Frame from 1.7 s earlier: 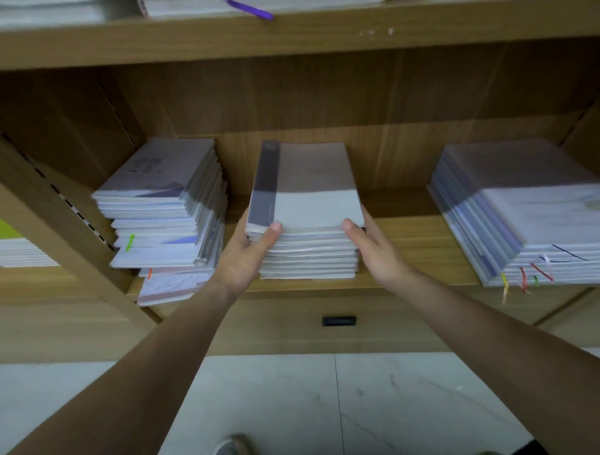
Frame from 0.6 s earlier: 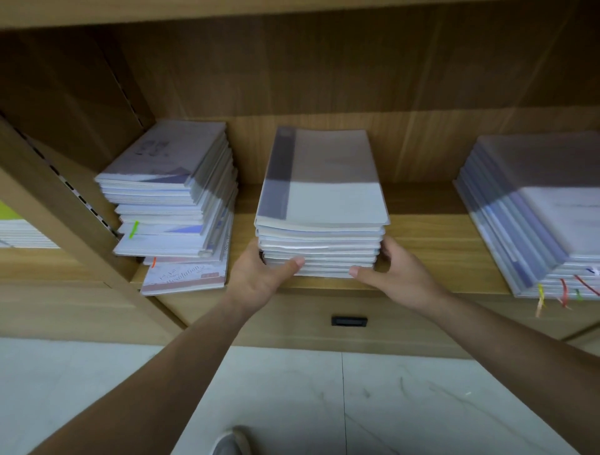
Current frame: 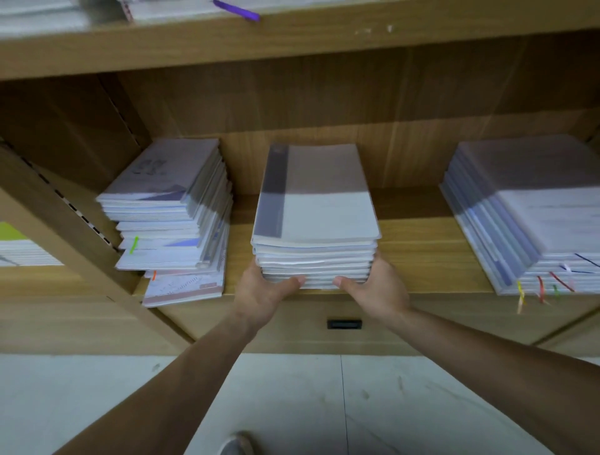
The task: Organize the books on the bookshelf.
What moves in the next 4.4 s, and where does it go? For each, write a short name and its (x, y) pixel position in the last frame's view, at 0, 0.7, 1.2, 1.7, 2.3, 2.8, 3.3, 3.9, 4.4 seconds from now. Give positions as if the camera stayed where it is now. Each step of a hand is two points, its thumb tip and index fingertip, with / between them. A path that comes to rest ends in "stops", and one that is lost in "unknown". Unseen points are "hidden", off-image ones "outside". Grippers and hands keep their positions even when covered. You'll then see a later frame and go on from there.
stack of white books with gray stripe: (315, 214) (363, 218) (362, 207) stops
left hand: (306, 279)/(285, 253) (357, 288)/(339, 265) (345, 280)/(331, 251) (334, 274)/(314, 254) (343, 270)/(321, 251) (352, 262)/(324, 240) (350, 245)/(324, 225) (353, 227)/(320, 193) (344, 215)/(322, 189)
right hand: (334, 278)/(351, 252) (393, 286)/(404, 263) (388, 274)/(399, 246) (402, 277)/(411, 246) (396, 272)/(404, 252) (398, 263)/(411, 241) (398, 248)/(417, 208) (403, 232)/(419, 197) (420, 217)/(432, 191)

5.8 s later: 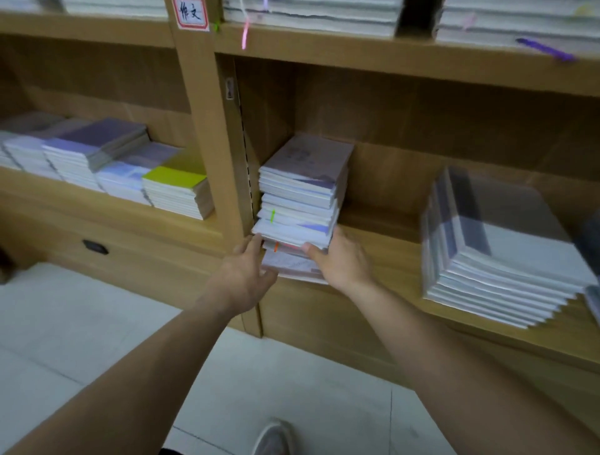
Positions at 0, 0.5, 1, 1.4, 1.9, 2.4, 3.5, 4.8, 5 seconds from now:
stack of lavender books with green and orange ribbons: (303, 205) (300, 202) (301, 202) (302, 201) (302, 196) (302, 190) stops
left hand: (275, 266)/(259, 233) (293, 251)/(267, 217) (292, 250)/(274, 217) (275, 272)/(270, 256) (275, 256)/(278, 247) (267, 244)/(276, 238) (300, 255)/(279, 237) (305, 260)/(280, 224) (304, 256)/(284, 221)
right hand: (301, 244)/(324, 236) (302, 229)/(333, 221) (304, 223)/(326, 217) (302, 276)/(326, 241) (305, 261)/(325, 238) (303, 248)/(328, 239) (313, 245)/(333, 230) (314, 239)/(341, 214) (317, 230)/(334, 209)

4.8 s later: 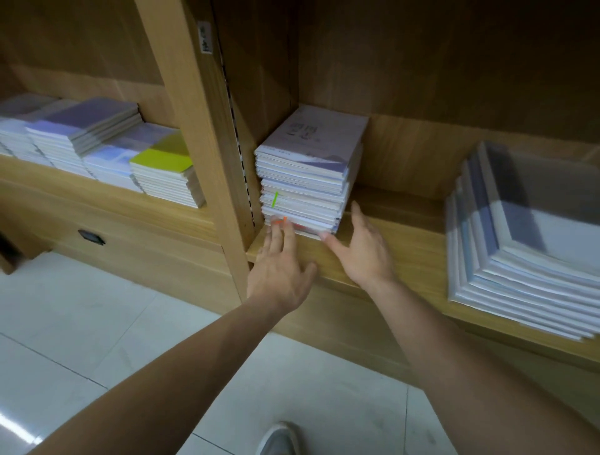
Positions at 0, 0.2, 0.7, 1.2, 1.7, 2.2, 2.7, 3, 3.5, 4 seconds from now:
left hand: (311, 255)/(283, 213) (310, 250)/(287, 210) (315, 251)/(291, 209) (314, 231)/(287, 195) (312, 232)/(289, 189) (309, 217)/(285, 173) (298, 206)/(287, 156) (294, 254)/(282, 208) (297, 271)/(292, 235) (299, 280)/(295, 233)
right hand: (321, 230)/(354, 200) (325, 220)/(346, 195) (320, 221)/(341, 201) (321, 210)/(343, 192) (325, 196)/(347, 186) (326, 185)/(346, 177) (321, 167)/(347, 139) (322, 217)/(346, 179) (321, 244)/(346, 194) (311, 249)/(337, 208)

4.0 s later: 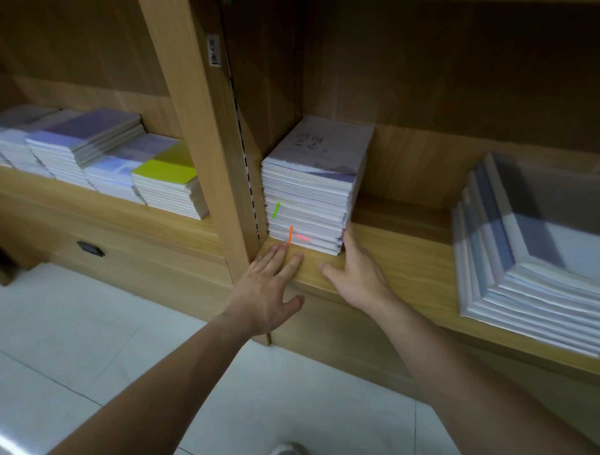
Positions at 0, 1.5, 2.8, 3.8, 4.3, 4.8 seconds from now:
left hand: (306, 294)/(300, 245) (322, 270)/(299, 215) (314, 222)/(294, 168) (313, 175)/(304, 164) (310, 241)/(298, 196) (308, 259)/(294, 217)
right hand: (317, 262)/(343, 219) (331, 262)/(350, 212) (335, 208)/(346, 158) (339, 170)/(354, 146) (333, 236)/(346, 194) (330, 243)/(351, 201)

